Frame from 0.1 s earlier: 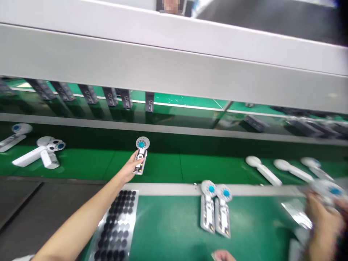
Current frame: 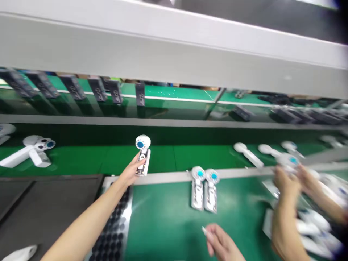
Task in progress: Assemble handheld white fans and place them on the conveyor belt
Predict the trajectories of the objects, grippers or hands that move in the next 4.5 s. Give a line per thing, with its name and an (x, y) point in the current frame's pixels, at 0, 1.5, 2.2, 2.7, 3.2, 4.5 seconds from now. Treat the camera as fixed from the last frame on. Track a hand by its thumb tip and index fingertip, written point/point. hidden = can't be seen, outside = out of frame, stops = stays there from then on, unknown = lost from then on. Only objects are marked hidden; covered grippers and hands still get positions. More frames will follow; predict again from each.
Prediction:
white handheld fan: (143, 154) outside (214, 202) (213, 191) stops
white fan with soccer-ball head: (41, 152) (41, 152) (41, 152) (41, 152) (104, 148) outside
white charging cable: (204, 230) outside (240, 255) (221, 241) (204, 229) outside
left hand: (148, 159)/(146, 153) (226, 252)/outside (228, 196)/(216, 192) (140, 156)/(129, 153) (111, 149)/(112, 147) outside/(213, 259)
right hand: (209, 227)/(210, 242) outside (246, 258)/outside unknown

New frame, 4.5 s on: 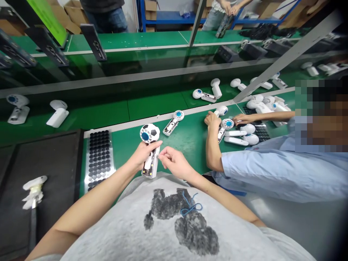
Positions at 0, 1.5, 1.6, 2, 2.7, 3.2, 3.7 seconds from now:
white fan with soccer-ball head: (151, 150) (150, 116) (162, 115) (163, 112) stops
white handheld fan: (58, 114) (58, 114) (58, 114) (58, 114) (109, 105) (151, 140) (162, 151)
white charging cable: (159, 155) (181, 140) (176, 141) (170, 139) (166, 137) (164, 148) (167, 159)
left hand: (163, 143)/(156, 145) (152, 114)/(150, 119) (168, 115)/(164, 118) (140, 102)/(134, 101) (113, 100)/(110, 101) (152, 125)/(153, 139) (168, 136)/(167, 146)
right hand: (160, 157)/(161, 159) (182, 138)/(181, 144) (177, 139)/(176, 145) (170, 138)/(169, 142) (156, 114)/(147, 122) (165, 150)/(165, 154) (167, 159)/(170, 164)

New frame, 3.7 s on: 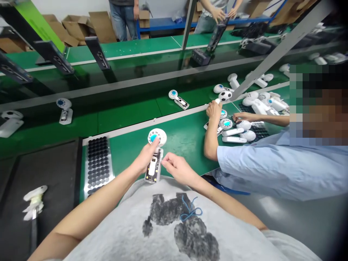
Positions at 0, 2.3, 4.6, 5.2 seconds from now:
white handheld fan: (155, 154) (168, 129) stops
white handheld fan: (65, 111) (136, 132) (154, 130) (154, 130)
white fan with soccer-ball head: (11, 123) hidden (63, 104) (102, 106)
white charging cable: (162, 162) (163, 141) hidden (158, 144)
left hand: (160, 139)/(161, 149) (132, 116)/(143, 124) (71, 100)/(68, 100) (114, 112)/(110, 108)
right hand: (162, 162)/(165, 166) (163, 143)/(163, 147) unknown

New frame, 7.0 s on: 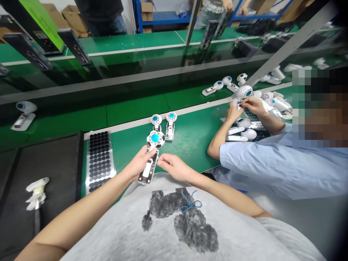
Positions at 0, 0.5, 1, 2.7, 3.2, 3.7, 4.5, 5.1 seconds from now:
white fan with soccer-ball head: (152, 157) (149, 154) (147, 154) (162, 126) (162, 126) (162, 126) (162, 126) hidden
white handheld fan: (23, 116) (23, 116) (23, 116) (23, 116) (60, 105) (107, 116) (155, 155) (156, 156)
white charging cable: (158, 162) (156, 160) (156, 160) hidden hidden (157, 141) (164, 158) (163, 160)
left hand: (158, 148)/(157, 149) (153, 146)/(153, 147) (149, 149)/(150, 145) (124, 110)/(118, 109) (70, 106)/(66, 107) (113, 109)/(124, 115) (151, 135)/(159, 144) (159, 140)/(162, 148)

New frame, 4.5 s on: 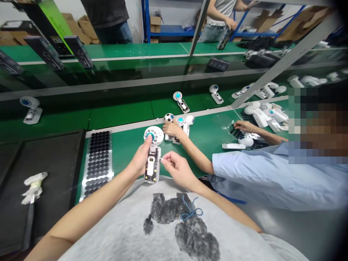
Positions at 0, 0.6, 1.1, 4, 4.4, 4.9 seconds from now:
white handheld fan: (153, 154) (154, 155) (155, 150) (178, 129) stops
white handheld fan: (31, 110) (31, 110) (31, 110) (143, 147) (146, 155) (150, 154)
left hand: (151, 135)/(157, 146) (158, 141)/(160, 150) (158, 139)/(158, 149) (152, 138)/(152, 145) (151, 142)/(152, 152) (157, 145)/(157, 146)
right hand: (162, 161)/(163, 163) (161, 164)/(162, 167) (160, 160)/(161, 164) (166, 155)/(163, 160) (156, 161)/(157, 169) (157, 161)/(161, 169)

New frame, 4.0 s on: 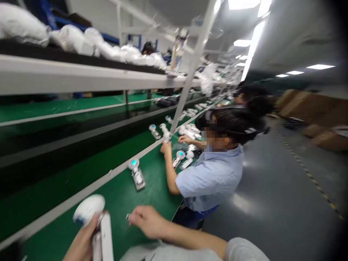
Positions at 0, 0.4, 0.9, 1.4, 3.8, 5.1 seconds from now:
white handheld fan: (97, 226) (95, 253) (104, 237) (106, 232) (125, 181) (125, 181)
white handheld fan: hidden hidden hidden hidden (81, 258) (103, 244)
white charging cable: (129, 217) (117, 241) (119, 240) (119, 233) (121, 221) (122, 237)
left hand: (105, 209)/(109, 217) (105, 217)/(109, 230) (114, 216)/(115, 214) (118, 213)/(118, 214) outside/(122, 229) (112, 216)/(112, 213)
right hand: (130, 218)/(129, 227) (118, 239)/(122, 251) (120, 238)/(129, 246) (118, 233)/(122, 245) (119, 220)/(119, 228) (123, 235)/(128, 247)

